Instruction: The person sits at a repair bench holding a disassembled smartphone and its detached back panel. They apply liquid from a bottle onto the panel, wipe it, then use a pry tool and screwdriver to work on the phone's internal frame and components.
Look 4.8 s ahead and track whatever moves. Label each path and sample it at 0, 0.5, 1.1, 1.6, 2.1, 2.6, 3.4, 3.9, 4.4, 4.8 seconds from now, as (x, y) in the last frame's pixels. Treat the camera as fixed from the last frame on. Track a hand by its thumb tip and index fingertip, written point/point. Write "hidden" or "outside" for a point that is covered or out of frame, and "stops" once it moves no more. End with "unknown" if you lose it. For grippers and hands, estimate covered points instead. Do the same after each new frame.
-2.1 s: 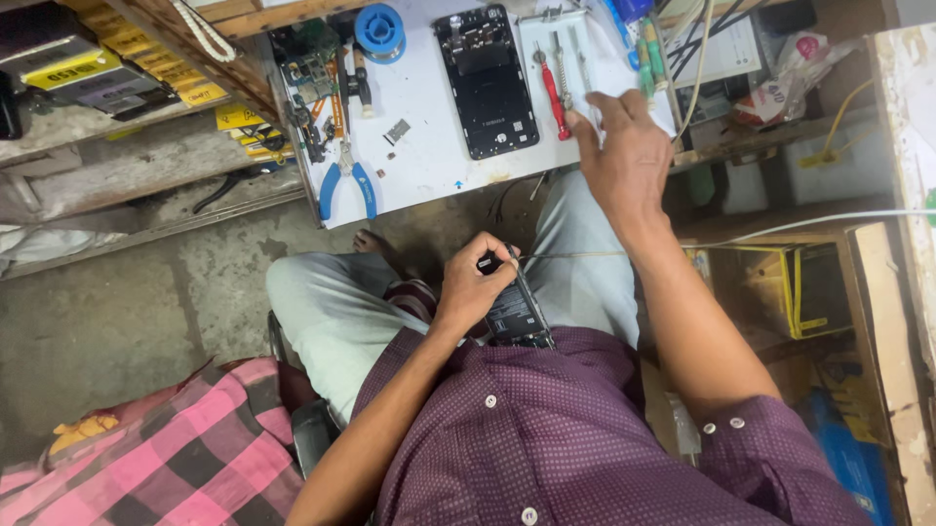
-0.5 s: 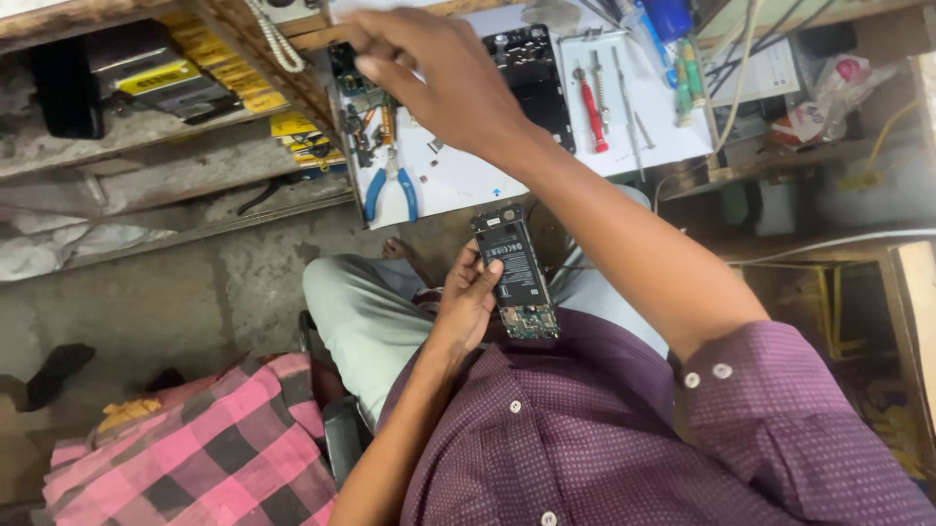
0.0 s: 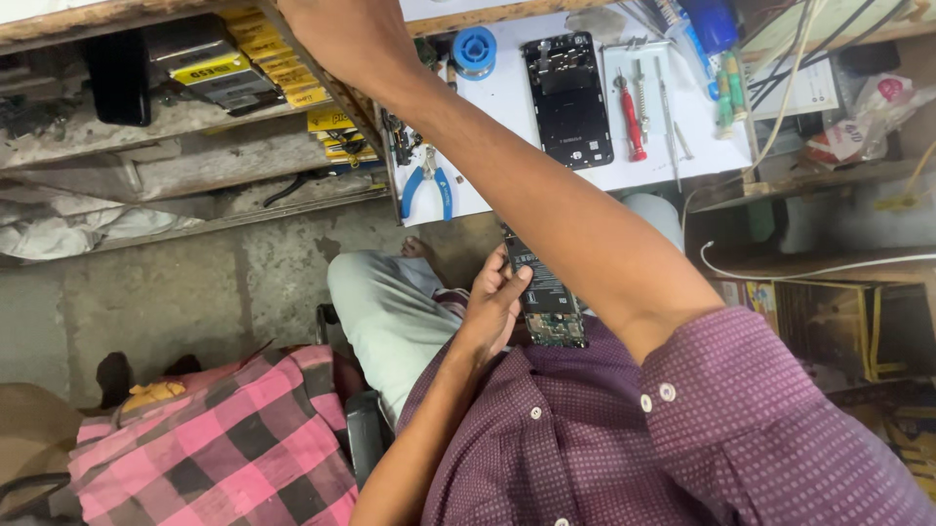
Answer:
opened smartphone with exposed battery: (546, 289) (545, 303) (543, 303) (545, 301) (542, 310) (540, 316) (530, 233) (533, 239) (541, 247) (541, 249)
thin black flat panel: hidden hidden hidden hidden hidden hidden (580, 431) (583, 413) (729, 240) (687, 175)
left hand: (532, 264)/(531, 230) (532, 261)/(530, 228) (529, 263)/(527, 232) (531, 266)/(528, 233) (530, 266)/(526, 230) (531, 265)/(529, 231) (514, 221)/(505, 192) (525, 223)/(513, 193) (536, 232)/(523, 201) (539, 236)/(524, 202)

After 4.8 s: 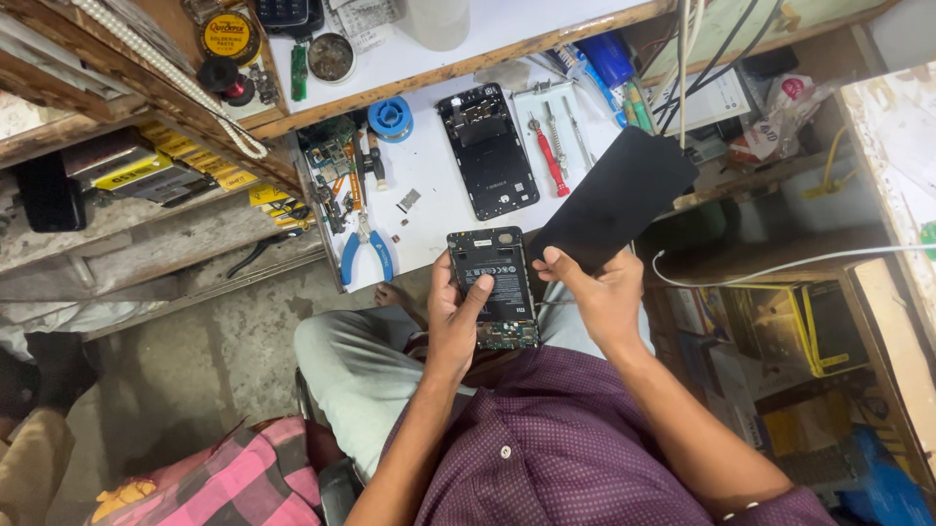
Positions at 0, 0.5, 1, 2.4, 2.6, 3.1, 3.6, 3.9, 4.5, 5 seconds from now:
opened smartphone with exposed battery: (494, 288) (497, 289) (496, 288) (504, 294) (506, 296) (520, 341) stops
thin black flat panel: (614, 200) (605, 212) (600, 206) (607, 260) (607, 229) (590, 240) (595, 248) (593, 253) (598, 270) (595, 271)
left hand: (489, 277)/(472, 244) (494, 278)/(472, 242) (491, 277)/(468, 237) (503, 284)/(465, 235) (504, 287)/(467, 235) (517, 311)/(485, 261) (520, 311)/(488, 263) (520, 313)/(488, 266) (522, 313)/(496, 270) (522, 314)/(497, 271)
right hand: (553, 253)/(553, 245) (549, 253)/(546, 246) (546, 254)/(545, 249) (558, 263)/(554, 251) (556, 262)/(555, 255) (551, 293)/(551, 283) (548, 299)/(552, 294) (551, 304)/(555, 298) (557, 291)/(563, 276) (553, 294)/(557, 285)

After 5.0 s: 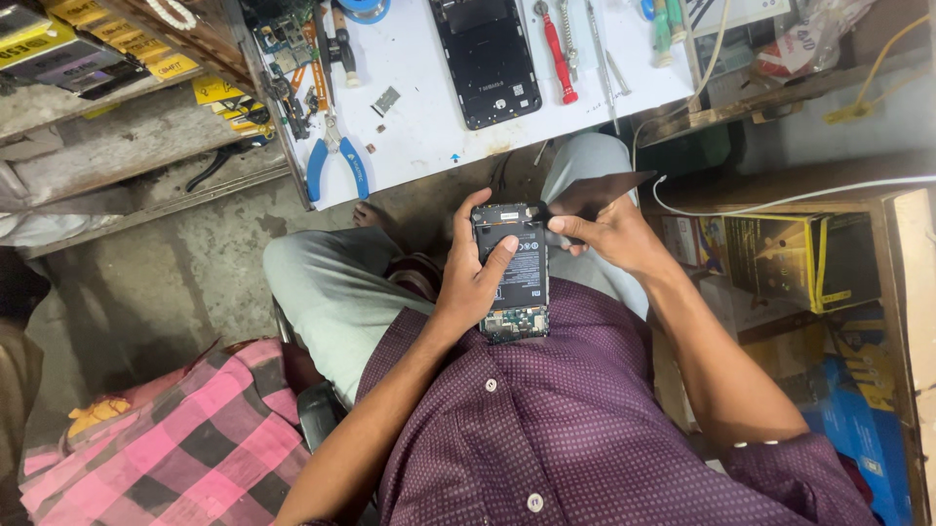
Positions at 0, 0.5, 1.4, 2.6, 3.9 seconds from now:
opened smartphone with exposed battery: (510, 272) (512, 272) (510, 275) (466, 248) (447, 242)
thin black flat panel: (594, 196) (585, 169) (610, 203) (529, 143) (494, 136)
left hand: (511, 240)/(486, 191) (513, 241)/(489, 195) (510, 246)/(488, 204) (438, 226)/(478, 204) (419, 222)/(456, 197)
right hand: (546, 219)/(550, 210) (550, 225)/(554, 225) (550, 254)/(558, 251) (596, 123)/(601, 133) (503, 199)/(520, 131)

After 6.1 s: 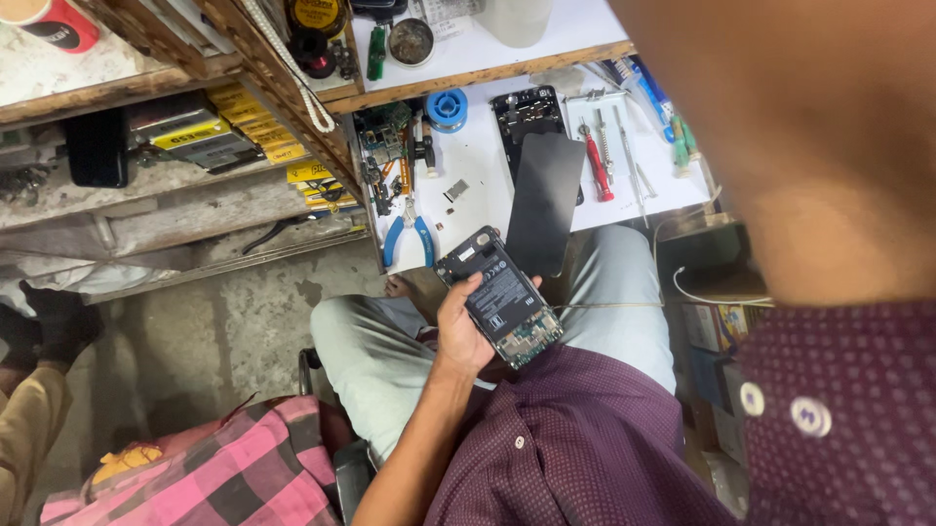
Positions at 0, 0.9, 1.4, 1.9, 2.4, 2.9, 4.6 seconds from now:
opened smartphone with exposed battery: (499, 297) (506, 249) (511, 253) (535, 269) (547, 273) (547, 274) (532, 276)
thin black flat panel: (544, 205) (562, 154) (566, 160) (591, 175) (600, 178) (602, 178) (587, 181)
clear spray bottle with white nozzle: hidden (615, 274) (621, 293) (652, 284) (659, 277) (665, 274) outside
left hand: (474, 278)/(507, 266) (493, 228)/(515, 195) (499, 234)/(518, 197) (517, 240)/(548, 228) (527, 241)/(557, 234) (529, 242)/(559, 232) (499, 236)/(540, 233)
right hand: (514, 75)/outside (670, 258)/(693, 166) (658, 258)/(648, 178) (605, 272)/(603, 200) (608, 257)/(610, 191) (613, 253)/(615, 186) unknown

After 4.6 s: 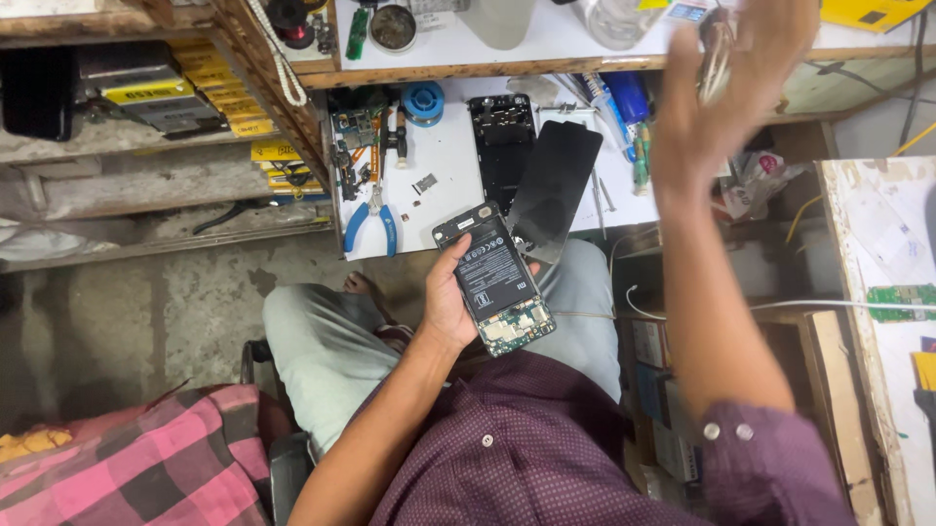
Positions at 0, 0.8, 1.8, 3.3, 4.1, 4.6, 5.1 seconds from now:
opened smartphone with exposed battery: (493, 278) (510, 316) (506, 343) (502, 345) stops
thin black flat panel: (553, 190) (573, 225) (588, 271) (585, 264) (578, 263) (574, 254) (582, 263)
left hand: (464, 235)/(504, 236) (495, 268)/(506, 263) (490, 295)/(486, 276) (492, 284)/(498, 283) (497, 283)/(493, 288) stops

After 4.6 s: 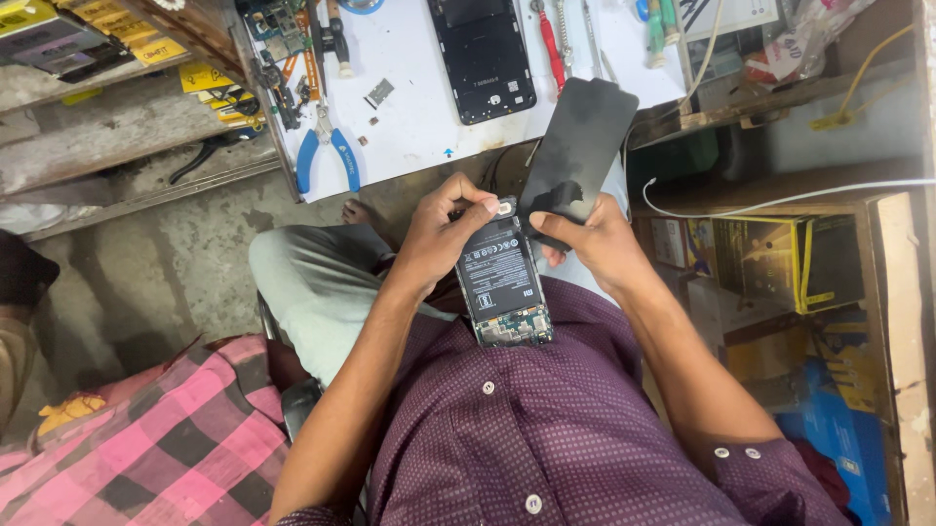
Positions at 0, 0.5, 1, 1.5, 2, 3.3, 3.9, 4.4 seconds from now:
opened smartphone with exposed battery: (500, 272) (499, 272) (494, 272) (492, 271) (492, 270) (521, 275) (542, 276) (490, 263)
thin black flat panel: (578, 155) (587, 164) (571, 168) (569, 172) (560, 171) (583, 179) (614, 180) (565, 154)
left hand: (492, 203)/(488, 209) (491, 201)/(486, 207) (486, 206)/(484, 208) (485, 203)/(483, 208) (485, 200)/(480, 206) (511, 210)/(513, 211) (542, 209)/(544, 207) (493, 200)/(496, 202)
right hand: (535, 219)/(536, 222) (529, 218)/(531, 222) (525, 222)/(528, 221) (523, 226)/(525, 230) (520, 218)/(523, 214) (550, 222)/(550, 206) (574, 222)/(577, 213) (526, 217)/(526, 206)

